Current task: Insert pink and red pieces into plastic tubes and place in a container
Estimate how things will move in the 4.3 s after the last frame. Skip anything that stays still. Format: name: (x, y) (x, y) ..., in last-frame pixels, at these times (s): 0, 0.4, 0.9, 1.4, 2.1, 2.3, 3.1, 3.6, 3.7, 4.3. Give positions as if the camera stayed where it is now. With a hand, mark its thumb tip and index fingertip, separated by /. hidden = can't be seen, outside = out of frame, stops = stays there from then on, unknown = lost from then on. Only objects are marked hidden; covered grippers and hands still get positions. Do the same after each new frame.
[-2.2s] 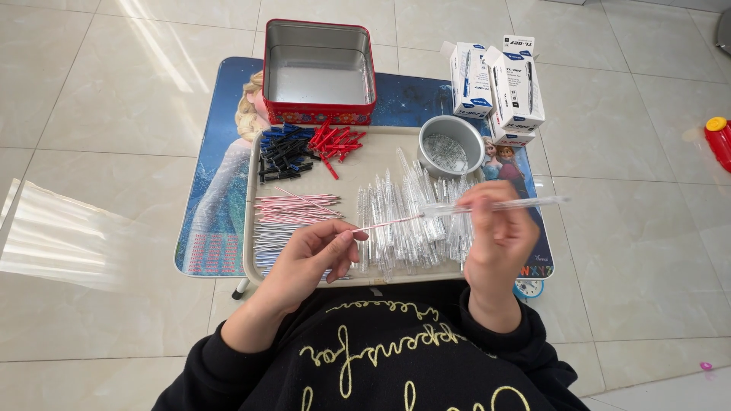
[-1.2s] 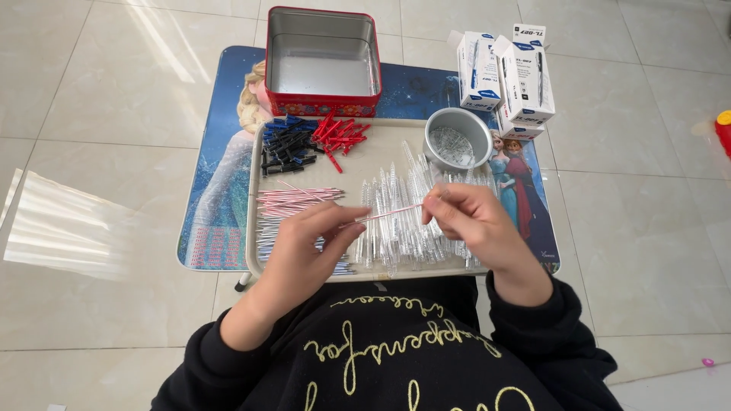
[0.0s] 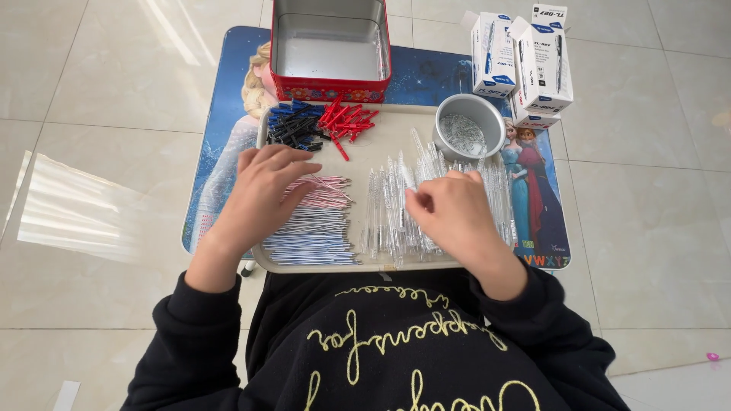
clear plastic pen tube: (380, 55) (380, 55) (371, 36) (364, 25) (449, 162) (446, 170) (446, 180) (437, 159) (436, 155) (429, 166)
pink striped pen refill: hidden hidden hidden hidden (445, 172) (446, 180) (446, 188) (440, 176) (439, 173) (432, 183)
left hand: (311, 184)/(319, 175) (308, 188)/(308, 187) (358, 48)/(361, 44) (368, 45)/(365, 47) (388, 205)/(386, 169) (379, 203)/(375, 192) (374, 193)/(382, 184) (369, 185)/(374, 176) (368, 185)/(373, 175) (366, 195)/(367, 185)
right hand: (407, 194)/(420, 216) (410, 191)/(431, 218) (422, 177)/(442, 207) (451, 166)/(454, 192) (426, 171)/(406, 173) (431, 183)/(412, 182) (426, 190)/(406, 183) (417, 178)/(400, 174) (414, 176)/(397, 172) (407, 185)/(391, 182)

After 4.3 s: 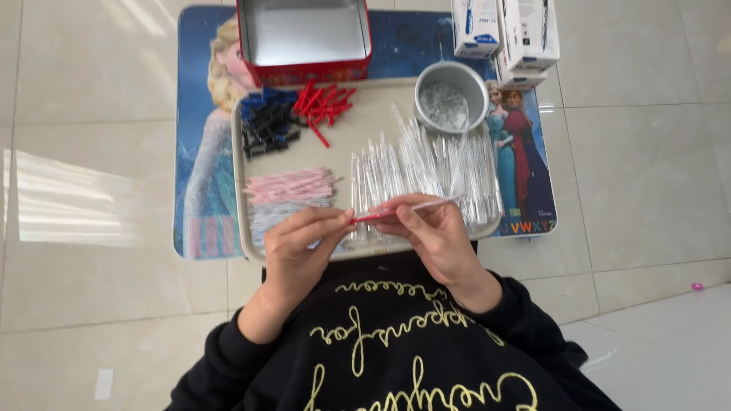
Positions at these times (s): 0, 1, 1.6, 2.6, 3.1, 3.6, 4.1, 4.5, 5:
clear plastic pen tube: (416, 207) (417, 220) (417, 220) (428, 211) (431, 212) (441, 202) (452, 204) (459, 214) (450, 220)
red pen plunger: (371, 217) (374, 227) (371, 233) (375, 231) (370, 232) (349, 218) hidden hidden hidden
pink striped pen refill: (423, 205) (424, 217) (422, 216) (424, 209) (429, 210) (444, 201) (452, 203) (456, 214) (442, 221)
left hand: (356, 223)/(355, 216) (354, 231)/(356, 228) (351, 242)/(356, 244) (353, 241)/(349, 255) (366, 245)/(368, 245) (328, 219)/(330, 245) (333, 120)/(310, 108) (372, 225)/(393, 224) (380, 219)/(397, 238)
right hand: (397, 210)/(380, 206) (400, 218)/(384, 218) (395, 223)/(379, 224) (399, 221)/(384, 220) (401, 217)/(386, 215) (424, 204)/(410, 203) (431, 207)/(418, 204) (418, 213)/(411, 210) (409, 221)/(401, 222)

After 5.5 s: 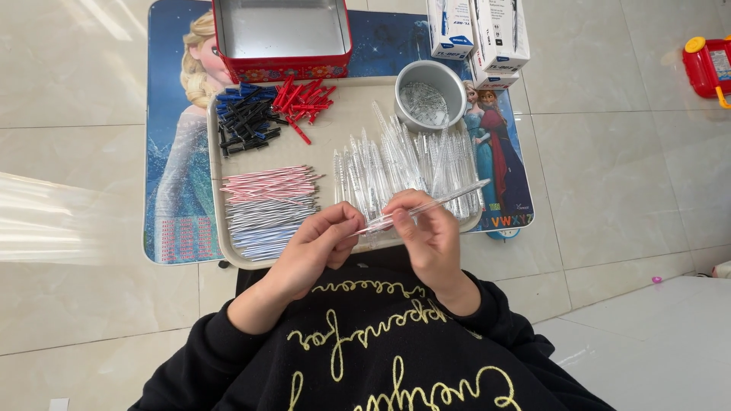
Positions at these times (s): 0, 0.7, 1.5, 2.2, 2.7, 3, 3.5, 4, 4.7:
left hand: (354, 217)/(364, 233) (266, 183)/(261, 185) (276, 192)/(285, 181) (298, 214)/(293, 209) (337, 208)/(327, 203) (221, 112)/(215, 110) (200, 53)/(177, 38) (201, 53)/(165, 38) (198, 50)/(163, 39)
right hand: (396, 211)/(383, 216) (370, 198)/(397, 227) (367, 196)/(397, 213) (497, 155)/(499, 156) (494, 154)/(483, 162) (485, 153)/(477, 165) (577, 60)/(562, 72) (523, 72)/(513, 85) (513, 85)/(509, 87)

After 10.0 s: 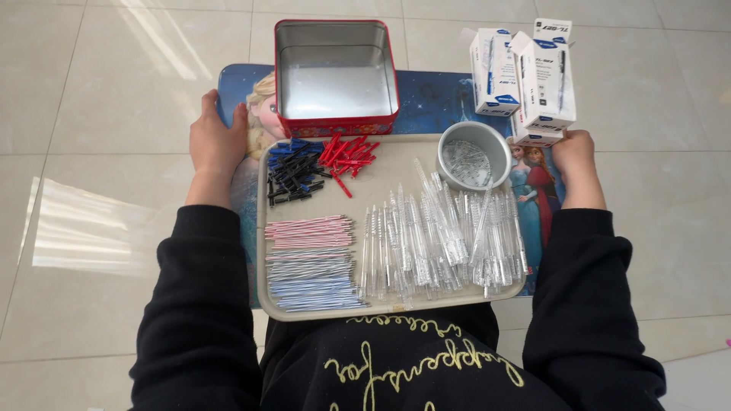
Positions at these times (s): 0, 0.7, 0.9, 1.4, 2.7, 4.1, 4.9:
left hand: (243, 107)/(216, 95) (239, 105)/(214, 94) (239, 105)/(214, 94) (238, 106)/(214, 94) (239, 103)/(214, 92) (316, 221)/(321, 211) (307, 228)/(308, 226)
right hand: (559, 139)/(553, 139) (560, 146)/(549, 139) (558, 145)/(548, 137) (556, 143)/(547, 137) (557, 140)/(548, 136) (440, 220)/(417, 221) (406, 209)/(400, 217)

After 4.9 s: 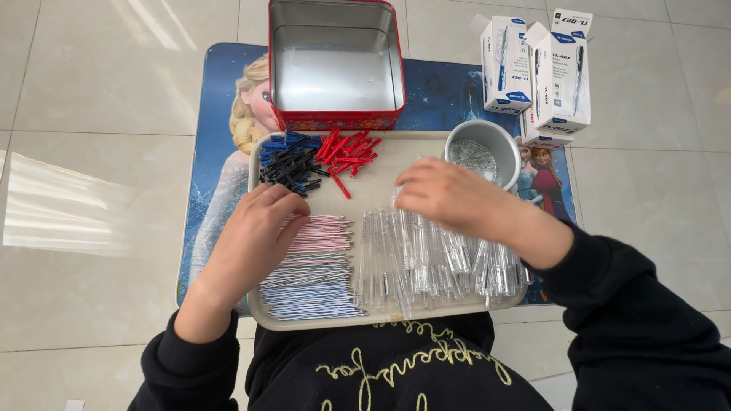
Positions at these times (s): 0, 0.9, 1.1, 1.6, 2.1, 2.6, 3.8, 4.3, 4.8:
pink striped pen refill: hidden (305, 199) (307, 198) (335, 107) (341, 105) (351, 122) (403, 157) (407, 151) (407, 150)
clear plastic pen tube: hidden hidden (394, 249) (440, 124) (429, 132) (423, 141) (405, 157) (410, 151) (411, 150)
left hand: (305, 220)/(307, 217) (300, 204)/(303, 201) (301, 203)/(306, 198) (331, 98)/(332, 106) (329, 93)/(328, 107) (325, 112)/(343, 124) (336, 163)/(331, 159) (337, 168)/(328, 162) (337, 159)/(332, 156)
right hand: (410, 202)/(404, 211) (387, 242)/(388, 248) (389, 224)/(385, 226) (457, 137)/(451, 125) (447, 148)/(440, 134) (444, 150)/(437, 142) (441, 156)/(427, 151) (446, 153)/(433, 149) (446, 154)/(433, 147)

